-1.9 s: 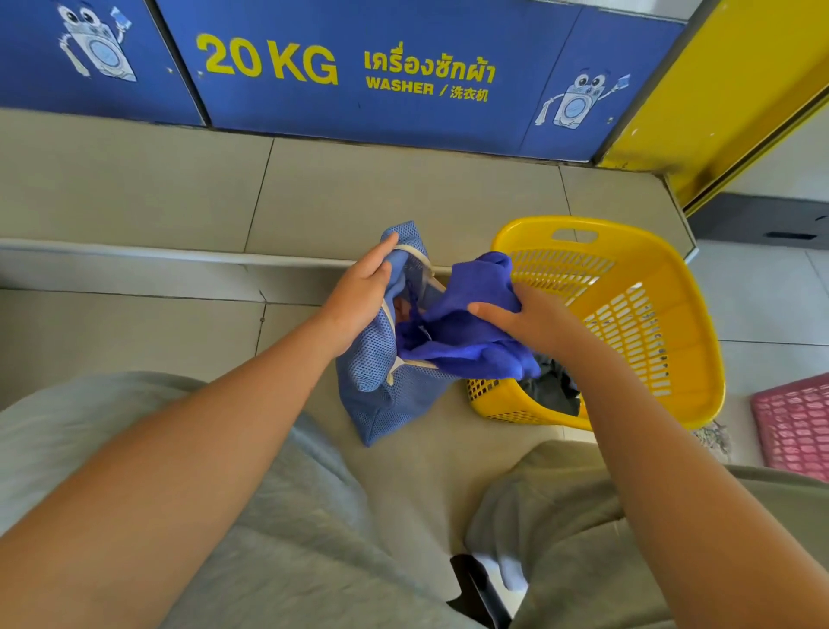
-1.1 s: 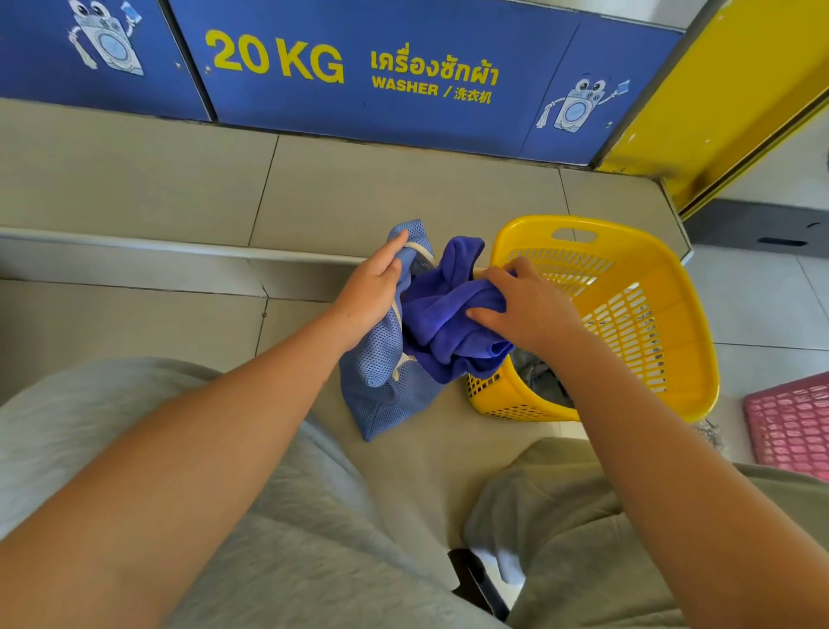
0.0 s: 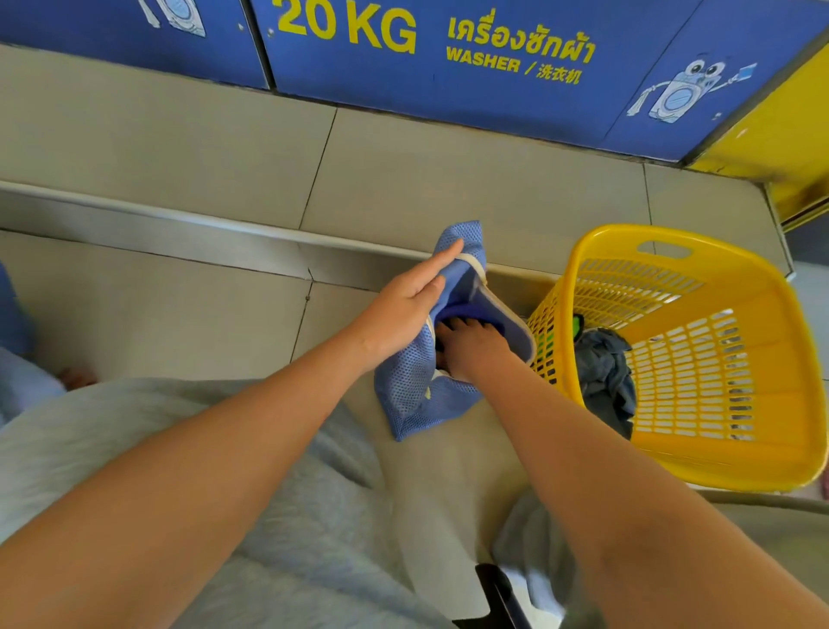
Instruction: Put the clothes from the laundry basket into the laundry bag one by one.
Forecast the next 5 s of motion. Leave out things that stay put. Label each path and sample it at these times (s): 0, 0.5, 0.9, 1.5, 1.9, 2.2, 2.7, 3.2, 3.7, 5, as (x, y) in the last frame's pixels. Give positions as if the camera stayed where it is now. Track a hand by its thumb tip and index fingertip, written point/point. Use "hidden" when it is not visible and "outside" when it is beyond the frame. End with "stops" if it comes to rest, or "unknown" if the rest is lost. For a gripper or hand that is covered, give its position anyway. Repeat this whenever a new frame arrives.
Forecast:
blue mesh laundry bag: (427, 357) (451, 363) (472, 363) (483, 333) (479, 341) (465, 359) (437, 374) (430, 362) (427, 356) (479, 345)
purple garment: (464, 313) (480, 348) stops
green, black and gray garment: (576, 326) (576, 326) (576, 326) (539, 341) (578, 312) (632, 282) (471, 312) (451, 315) (436, 318) (471, 335)
gray-blue garment: (605, 379) (605, 379) (605, 379) (605, 379) (605, 379) (605, 379) (605, 379) (605, 379) (605, 379) (571, 384)
left hand: (439, 282)/(457, 246) (459, 268)/(478, 235) (489, 272)/(506, 241) (495, 271)/(510, 242) (494, 269)/(510, 240) (480, 272)/(496, 239) (442, 266)/(459, 234) (442, 284)/(465, 251) (430, 277)/(449, 239) (494, 265)/(511, 237)
right hand: (427, 348)/(432, 321) (526, 295)/(543, 250) (591, 358)/(619, 322) (528, 363)/(545, 322) (584, 323)/(580, 297) (632, 291)/(635, 262) (509, 319)/(503, 283) (421, 351)/(421, 304) (418, 345)/(418, 308) (554, 382)/(583, 331)

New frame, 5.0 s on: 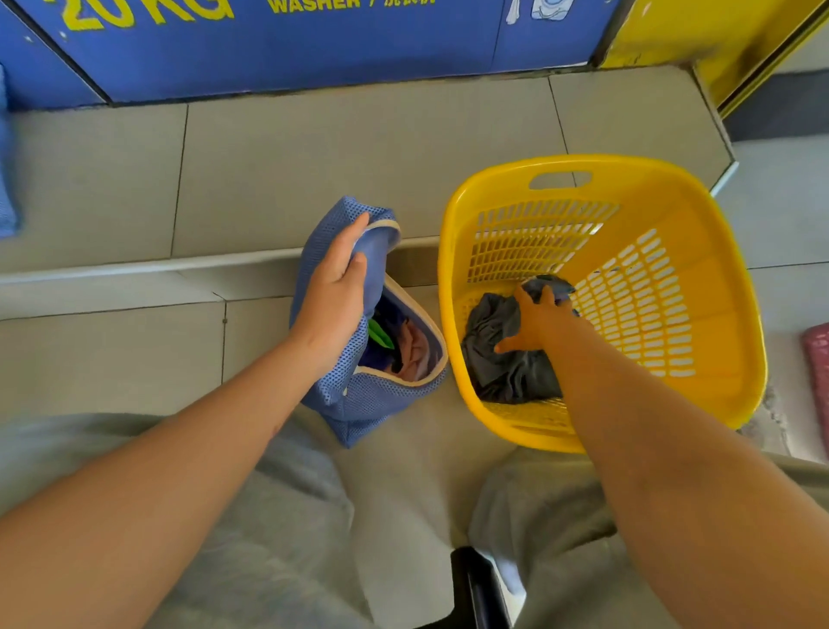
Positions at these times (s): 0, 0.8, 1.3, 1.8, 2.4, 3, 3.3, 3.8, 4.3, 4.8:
blue mesh laundry bag: (365, 348) (360, 355) (344, 393) (307, 401) (314, 400) (301, 402) (304, 402) (306, 397) (301, 400) (266, 407)
gray-blue garment: (512, 348) (505, 328) (418, 302) (398, 321) (382, 329) (351, 381) (381, 357) (371, 365) (310, 366) (342, 336)
left hand: (358, 254)/(372, 216) (337, 248)/(344, 204) (297, 276)/(304, 229) (268, 277)/(284, 232) (271, 270)/(286, 230) (266, 275)/(281, 231) (275, 270)/(290, 228) (267, 273)/(288, 231) (257, 284)/(276, 238) (235, 299)/(258, 255)
right hand: (492, 349)/(517, 285) (497, 279)/(501, 256) (443, 245)/(458, 180) (326, 361)/(330, 351) (405, 284)/(453, 248) (321, 331)/(342, 300) (353, 358)/(331, 309) (389, 295)/(436, 185) (322, 250)/(350, 224) (289, 362)/(296, 342)

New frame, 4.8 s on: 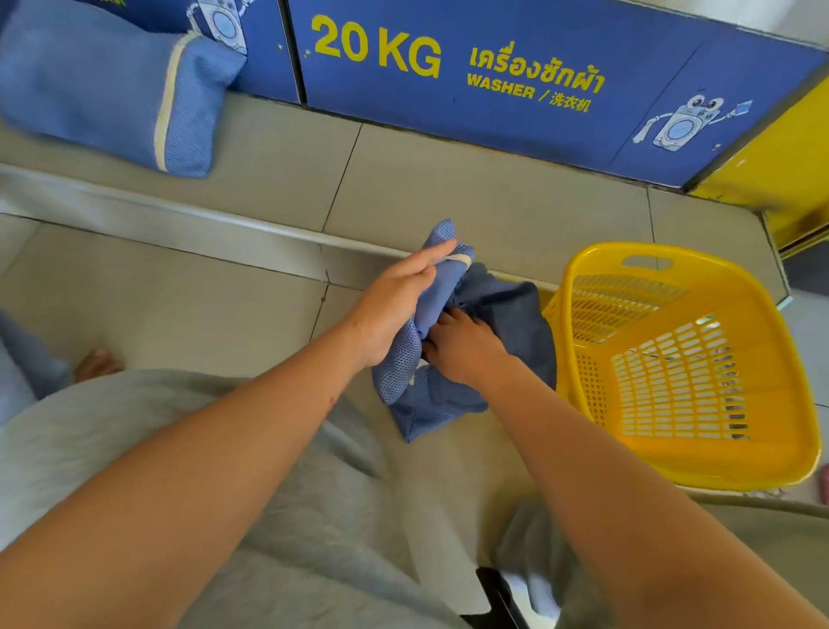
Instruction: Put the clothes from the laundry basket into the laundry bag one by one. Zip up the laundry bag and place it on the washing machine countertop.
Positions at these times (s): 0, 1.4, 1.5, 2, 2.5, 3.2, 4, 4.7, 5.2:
blue mesh laundry bag: (417, 363) (410, 359) (404, 357) (412, 351) (418, 350) (414, 355) (427, 324) (418, 325) (419, 323)
gray-blue garment: (499, 324) (443, 307) (441, 322) (413, 320) (432, 335) stops
left hand: (428, 271)/(454, 245) (402, 262)/(426, 234) (412, 272)/(438, 247) (383, 256)/(405, 226) (407, 289)/(430, 252) (437, 271)/(409, 273) (439, 232)/(449, 236) (432, 247)/(445, 231) (447, 280)/(432, 282)
right hand: (419, 339)/(420, 327) (398, 335)/(398, 322) (394, 350)/(397, 338) (434, 310)/(426, 294) (449, 262)/(441, 261) (453, 280)/(448, 279) (463, 260)/(458, 267) (439, 263)/(448, 275) (445, 259)/(451, 276)

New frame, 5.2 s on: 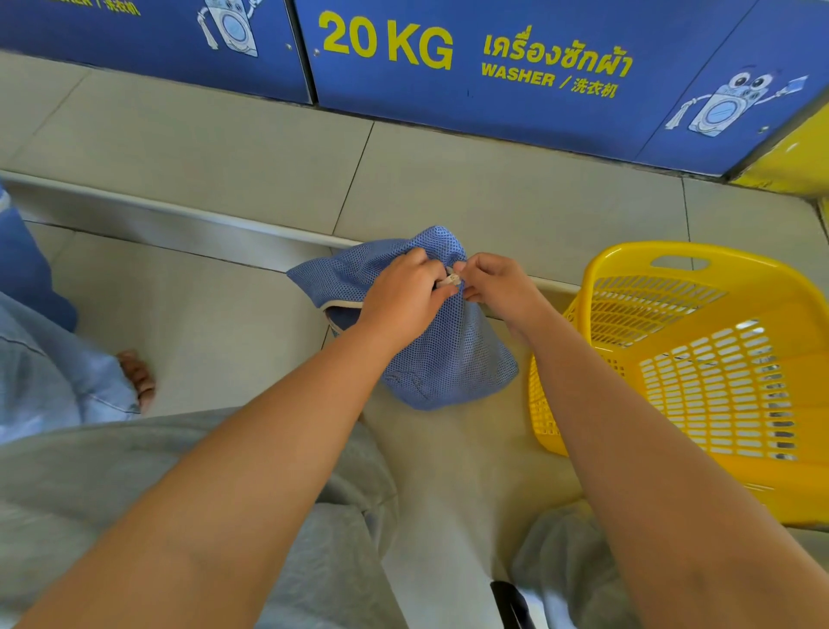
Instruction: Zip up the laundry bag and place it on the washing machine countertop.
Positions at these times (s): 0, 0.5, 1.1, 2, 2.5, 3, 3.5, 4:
blue mesh laundry bag: (427, 331) (427, 328) (416, 343) (428, 337) (431, 344) (426, 282) (495, 119) (513, 134)
left hand: (456, 286)/(440, 288) (443, 272)/(430, 281) (399, 266)/(391, 276) (366, 253)/(370, 262) (423, 312)/(404, 304) (396, 251)/(386, 244) (473, 138)/(466, 133) (485, 168)/(451, 195)
right hand: (454, 264)/(460, 283) (498, 251)/(495, 267) (430, 281)/(447, 249) (466, 288)/(533, 278) (457, 321)/(476, 323) (483, 248)/(484, 252) (565, 48)/(559, 71) (534, 116)/(551, 74)

